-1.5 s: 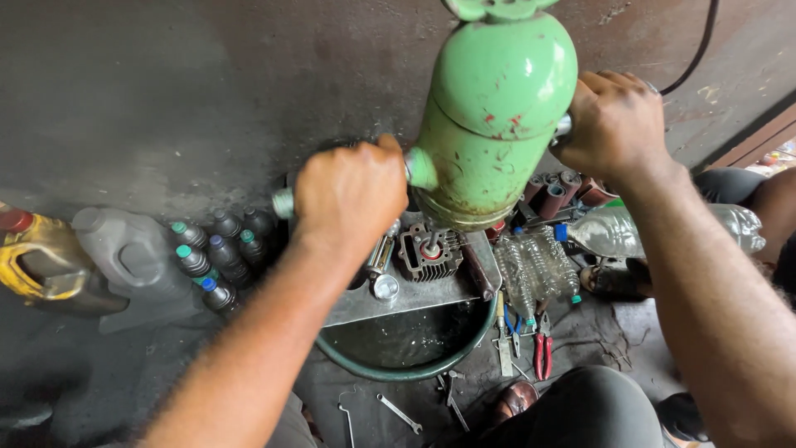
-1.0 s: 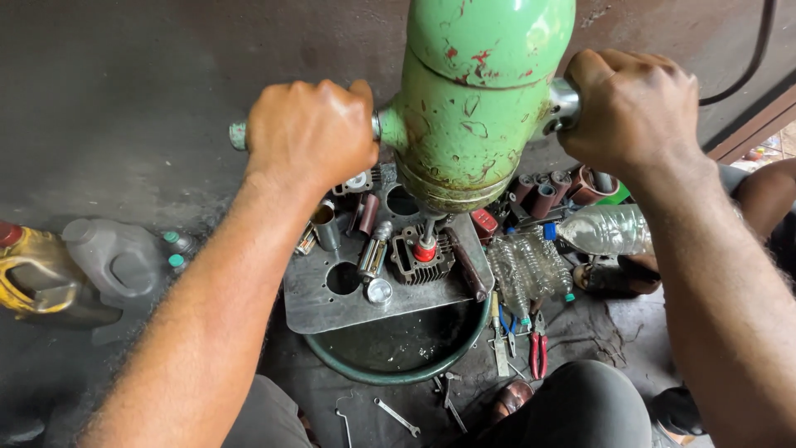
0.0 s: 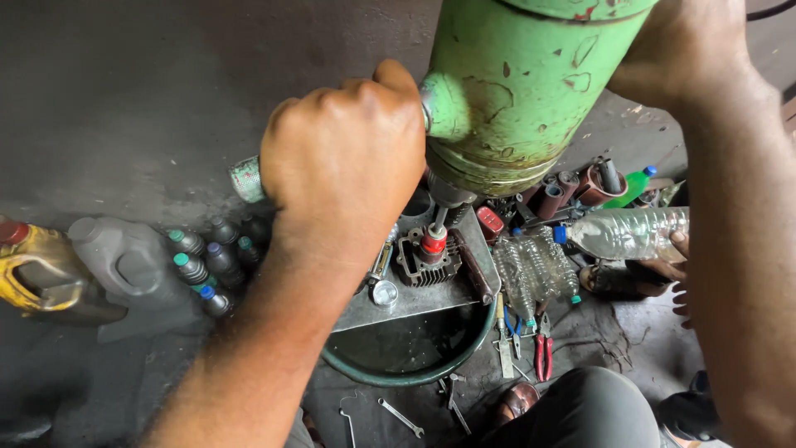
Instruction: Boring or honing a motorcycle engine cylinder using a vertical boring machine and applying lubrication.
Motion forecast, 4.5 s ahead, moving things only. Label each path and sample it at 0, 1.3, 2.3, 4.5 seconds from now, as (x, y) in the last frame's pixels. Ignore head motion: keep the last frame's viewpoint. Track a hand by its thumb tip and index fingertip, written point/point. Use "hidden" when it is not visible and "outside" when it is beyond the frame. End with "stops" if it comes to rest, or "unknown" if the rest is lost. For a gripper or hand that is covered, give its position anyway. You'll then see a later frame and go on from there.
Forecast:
green two-handled honing drill: (522, 68) (485, 110) (499, 135) (504, 100)
left hand: (387, 119)/(373, 121) (341, 143)/(347, 154) (389, 171)/(384, 200) (343, 105)/(346, 123)
right hand: (569, 56)/(600, 24) (601, 107)/(595, 99) (555, 116)/(570, 104) unknown

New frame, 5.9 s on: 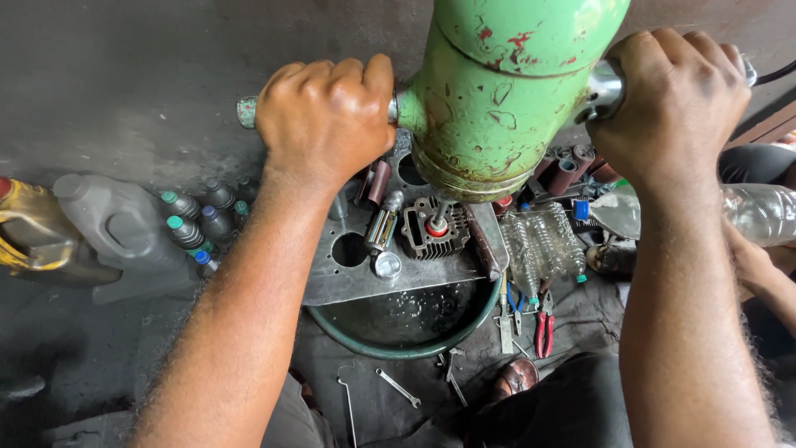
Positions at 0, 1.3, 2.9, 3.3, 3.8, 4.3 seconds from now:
green two-handled honing drill: (504, 81) (497, 71) (507, 75) (490, 74) (492, 85) (487, 97)
left hand: (350, 96)/(357, 105) (359, 77)/(354, 57) (354, 80)/(359, 98) (329, 75)/(344, 74) (338, 86)/(342, 87) (343, 97)/(351, 101)
right hand: (638, 104)/(633, 90) (637, 87)/(643, 58) unknown

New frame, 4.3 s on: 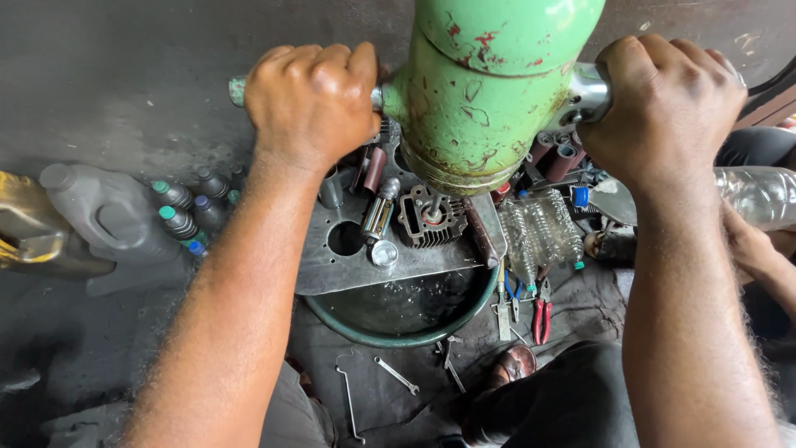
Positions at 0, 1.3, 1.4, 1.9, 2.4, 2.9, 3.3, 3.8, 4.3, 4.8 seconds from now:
green two-handled honing drill: (488, 81) (507, 56) (503, 52) (525, 46) (491, 65) (476, 82) (490, 90) (500, 67) (514, 56) (506, 54)
left hand: (342, 82)/(350, 86) (368, 60)/(363, 35) (361, 51)/(363, 26) (379, 28)/(377, 25) (332, 44)/(341, 32) (364, 53)/(353, 57) (362, 115)/(362, 125) (381, 103)/(360, 90) (393, 92)/(365, 56) (339, 35)/(352, 26)
right hand: (622, 106)/(629, 96) (629, 67)/(633, 12) (630, 72)/(634, 13) (621, 37)/(631, 7) (661, 82)/(657, 58) (624, 122)/(615, 113) (584, 86)/(590, 80) (596, 61)/(610, 20) (616, 59)/(632, 9) (632, 64)/(642, 19)

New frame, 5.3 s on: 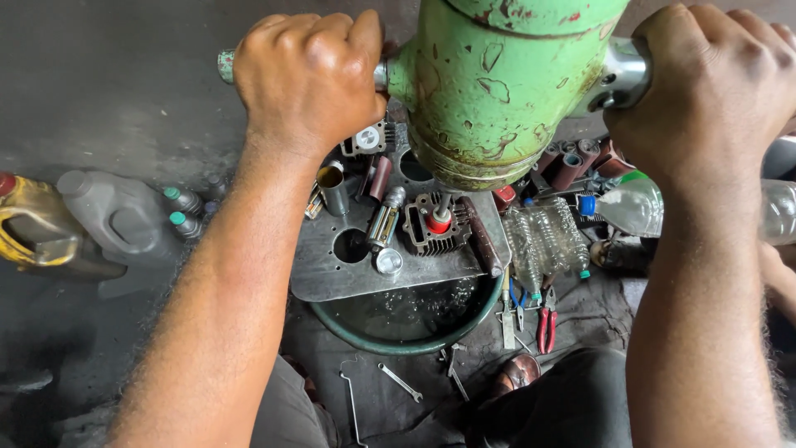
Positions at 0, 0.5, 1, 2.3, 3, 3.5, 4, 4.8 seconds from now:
green two-handled honing drill: (504, 68) (503, 85) (528, 85) (528, 55) (519, 61) (530, 69) (571, 55) (489, 69)
red-topped abrasive honing tool: (439, 223) (435, 221) (437, 212) (432, 210) (428, 212) (443, 221) (455, 219) (466, 217)
left hand: (331, 64)/(341, 69) (349, 82)/(355, 91) (401, 121)/(394, 145) (397, 77)/(397, 94) (380, 44)/(374, 60) (394, 38)/(403, 11) (455, 79)/(468, 11) (482, 234)/(462, 205)
right hand: (658, 101)/(658, 84) (639, 107)/(641, 102) (577, 63)/(600, 55) unknown

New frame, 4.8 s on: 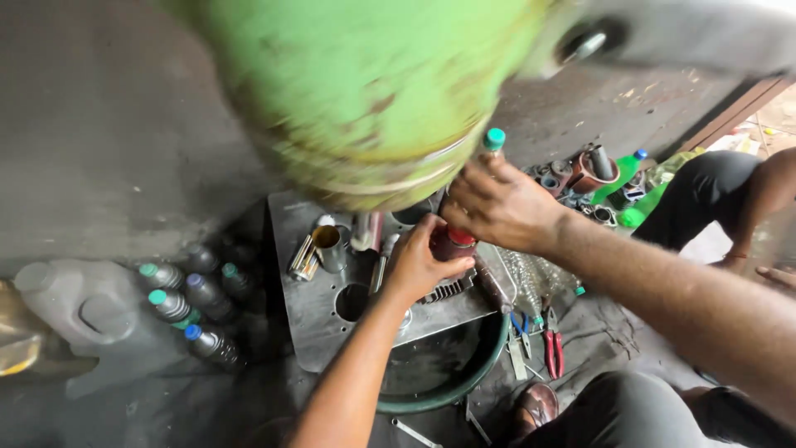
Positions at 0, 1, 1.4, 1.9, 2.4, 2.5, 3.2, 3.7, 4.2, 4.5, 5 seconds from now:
red-topped abrasive honing tool: (454, 244) (325, 292) (313, 292) stops
clear lubricant bottle with teal cap: (490, 168) (551, 219) (568, 302) (570, 305) (574, 277) (574, 271) (557, 273) (566, 296) (581, 302) (582, 289) (570, 268)
left hand: (471, 263)/(446, 232) (350, 308)/(331, 276) (438, 313)/(429, 260) (441, 300)/(421, 257) (459, 285)/(449, 246) (459, 268)/(443, 231) (445, 270)/(423, 242) (446, 298)/(428, 265) (438, 273)/(420, 260) (414, 259)/(416, 262) (418, 249)/(420, 237)
right hand: (475, 222)/(459, 204) (546, 229)/(559, 205) (534, 290)/(533, 275) (540, 295)/(533, 275) (547, 268)/(544, 258) (546, 261)/(544, 253) (535, 261)/(529, 249) (535, 281)/(530, 273) (547, 282)/(546, 278) (549, 271)/(546, 267) (545, 272)/(551, 253)

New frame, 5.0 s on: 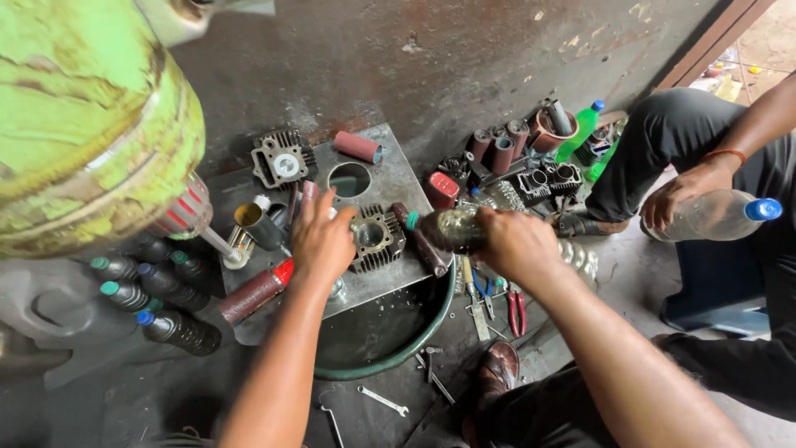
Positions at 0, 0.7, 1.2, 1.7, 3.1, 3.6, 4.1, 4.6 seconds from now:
clear lubricant bottle with teal cap: (504, 240) (481, 256) (480, 250) (482, 247) (467, 229) (464, 216) (404, 163) (378, 146)
silver piston: (336, 289) (341, 247) (350, 243) (354, 236) (344, 226) (345, 237) (357, 238) (366, 238)
left hand: (350, 240)/(351, 227) (352, 264)/(340, 235) (358, 260)/(355, 231) (341, 224)/(351, 224) (339, 229)/(344, 205) (348, 251)/(339, 217) (360, 252)/(351, 207) (352, 235)/(336, 205)
right hand: (482, 249)/(487, 227) (448, 250)/(442, 238) (448, 241)/(443, 232) (446, 236)/(443, 229) (440, 243)/(452, 208) (439, 235)/(458, 203) (392, 175)/(411, 140) (365, 225)/(382, 199)

